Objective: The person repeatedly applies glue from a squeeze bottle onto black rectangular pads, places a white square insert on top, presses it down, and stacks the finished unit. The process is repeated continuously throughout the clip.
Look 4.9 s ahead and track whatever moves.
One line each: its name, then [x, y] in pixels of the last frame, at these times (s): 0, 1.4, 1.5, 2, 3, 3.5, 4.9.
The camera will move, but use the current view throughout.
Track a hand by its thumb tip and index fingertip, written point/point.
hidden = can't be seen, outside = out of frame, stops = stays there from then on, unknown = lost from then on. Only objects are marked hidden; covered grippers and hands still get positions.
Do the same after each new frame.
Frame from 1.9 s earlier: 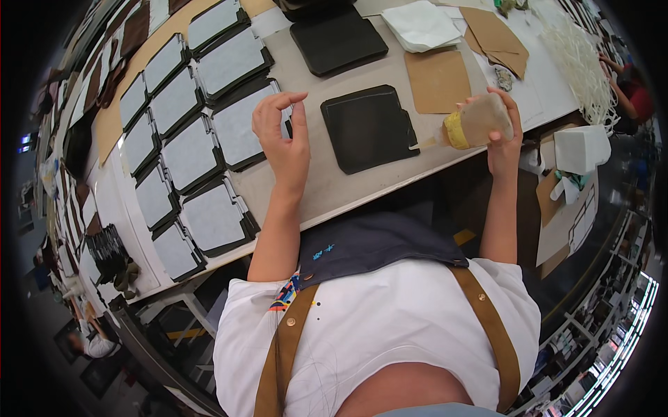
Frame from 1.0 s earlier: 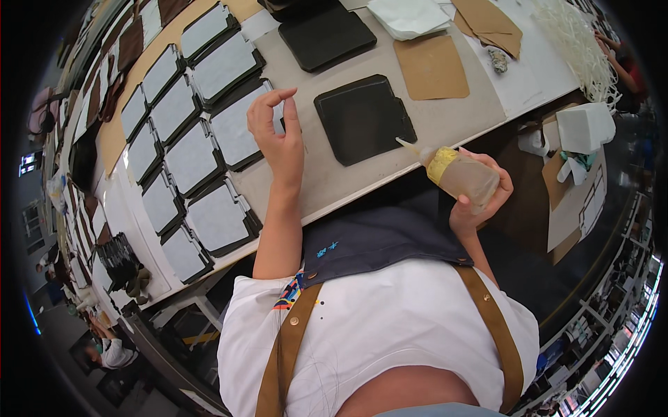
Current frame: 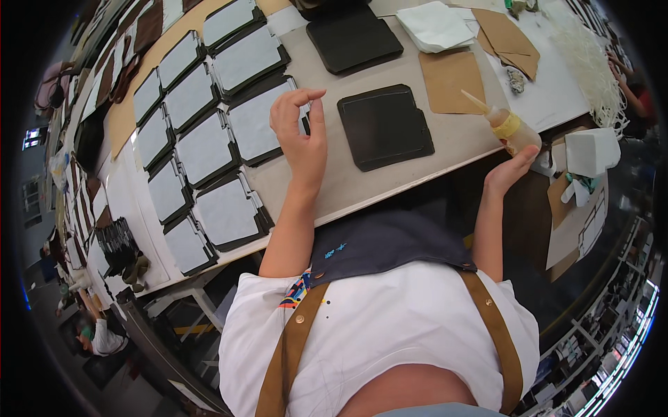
white insert sheet: hidden [443, 21] [474, 8] [444, 59] [392, 126] [390, 127] [383, 126]
left hand: [318, 102]/[320, 96] [426, 53]/[428, 39] [433, 54]/[429, 40] [431, 53]/[430, 47] [350, 98]/[370, 97] [362, 143]/[357, 116] [361, 143]/[350, 117]
right hand: [536, 150]/[531, 137] [455, 18]/[452, 22] [509, 9]/[502, 9] [434, 103]/[429, 89] [420, 121]/[417, 119] [416, 119]/[423, 118] [413, 118]/[410, 103]

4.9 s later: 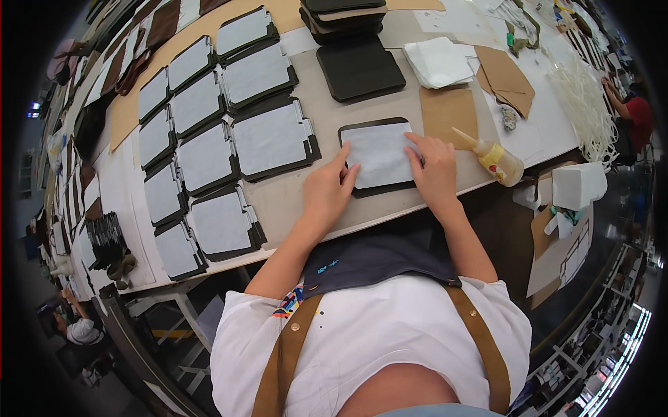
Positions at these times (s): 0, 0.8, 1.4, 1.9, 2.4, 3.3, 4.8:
glue squeeze bottle: [498, 163] [498, 163] [498, 163] [498, 163] [498, 163] [498, 163] [465, 150]
black rectangular pad: [380, 156] [380, 156] [380, 156] [380, 156] [380, 152] [170, 191] [164, 196]
white insert sheet: [379, 155] [380, 156] [378, 151] [377, 155] [379, 152] [170, 189] [162, 195]
left hand: [357, 169]/[349, 144] [359, 162]/[348, 127] [377, 212]/[372, 163] [354, 205]/[339, 160] [337, 186]/[339, 181] [147, 195]/[149, 196] [333, 139]/[329, 136]
right hand: [409, 150]/[407, 136] [407, 150]/[416, 120] [383, 214]/[390, 161] [396, 196]/[397, 180] [399, 183]/[403, 181] [418, 172]/[418, 164] [467, 157]/[491, 143]

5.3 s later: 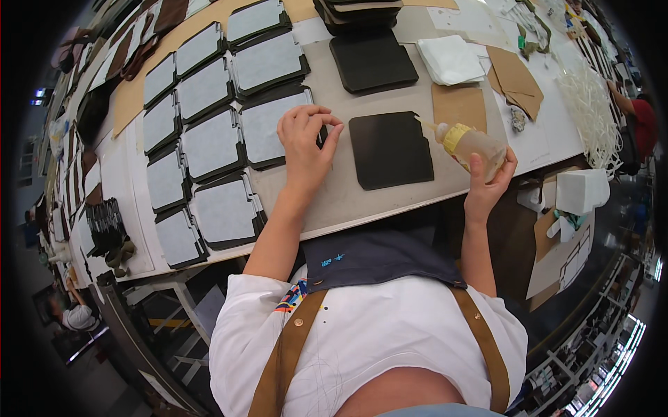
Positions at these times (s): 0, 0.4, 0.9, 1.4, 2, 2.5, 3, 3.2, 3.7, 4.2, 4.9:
glue squeeze bottle: [472, 148] [464, 149] [427, 150] [418, 120] [414, 113] [419, 148] [486, 108] [482, 106] [480, 113] [485, 125] [488, 141]
left hand: [339, 129]/[335, 124] [337, 127]/[333, 123] [338, 126]/[333, 123] [331, 123]/[326, 120] stops
right hand: [474, 154]/[498, 143] [460, 156]/[491, 143] [418, 161]/[454, 137] [422, 131]/[447, 89] [419, 122]/[430, 77] [428, 156]/[427, 108] [507, 110]/[502, 89] [498, 108]/[505, 85] [493, 116]/[499, 86] [495, 132]/[503, 98] [500, 149]/[505, 112]

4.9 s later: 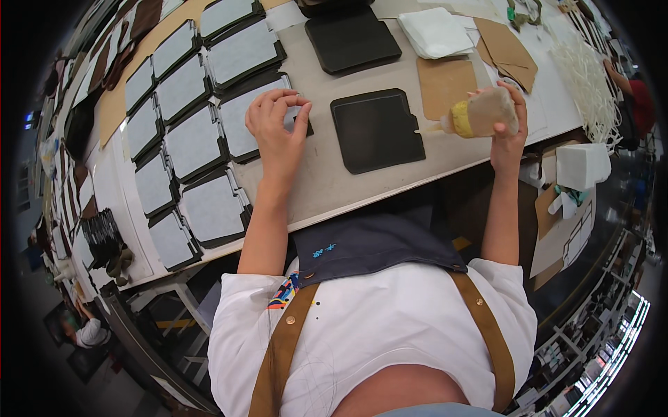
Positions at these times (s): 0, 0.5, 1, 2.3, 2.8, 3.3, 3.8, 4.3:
glue squeeze bottle: [481, 115] [479, 122] [494, 172] [416, 194] [498, 131] stops
white insert sheet: hidden hidden hidden hidden hidden [459, 18] [432, 103] [377, 175]
right hand: [495, 123]/[498, 84] [495, 133]/[495, 89] [510, 182]/[515, 165] [418, 221]/[459, 180] [509, 135]/[540, 134] [472, 13]/[469, 17] [416, 135]/[421, 127] [402, 172]/[393, 161]

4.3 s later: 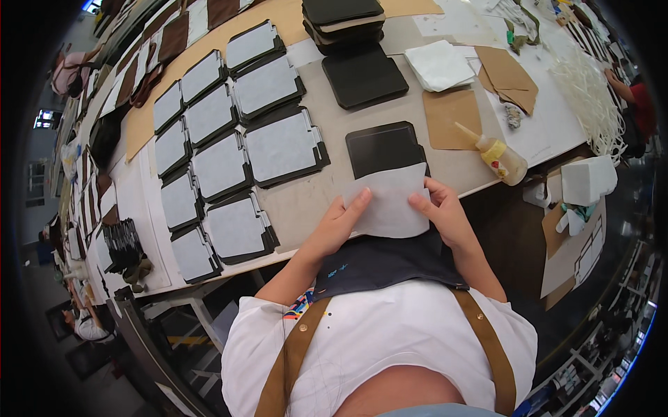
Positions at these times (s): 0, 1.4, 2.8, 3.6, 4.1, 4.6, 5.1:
white insert sheet: [387, 201] [386, 158] stops
left hand: [365, 189]/[378, 186] [368, 175]/[359, 152] [368, 173]/[359, 137] [362, 214]/[357, 173] [341, 199]/[350, 183] [338, 196]/[348, 184] [337, 195]/[347, 183]
right hand: [409, 198]/[402, 188] [412, 153]/[418, 148] [402, 158]/[412, 121] [436, 193]/[443, 160] [411, 189]/[410, 188] stops

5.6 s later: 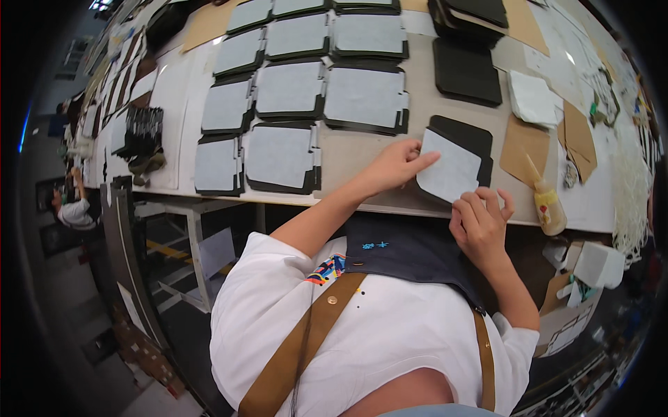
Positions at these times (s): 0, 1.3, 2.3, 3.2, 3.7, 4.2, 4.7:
glue squeeze bottle: [548, 207] [548, 205] [528, 183] [523, 183] [500, 172] [490, 150] [496, 130]
black rectangular pad: [450, 168] [225, 108] stops
white insert sheet: [449, 167] [223, 106] stops
left hand: [433, 154]/[429, 158] [249, 101]/[237, 87] [411, 104]/[419, 98] [412, 104]/[418, 97] [410, 102]/[418, 95] stops
right hand: [458, 211]/[459, 205] [553, 222]/[557, 216] [533, 189]/[553, 187] [523, 189]/[549, 186] [492, 177]/[528, 168] [484, 159]/[519, 134] [500, 139]/[521, 106]

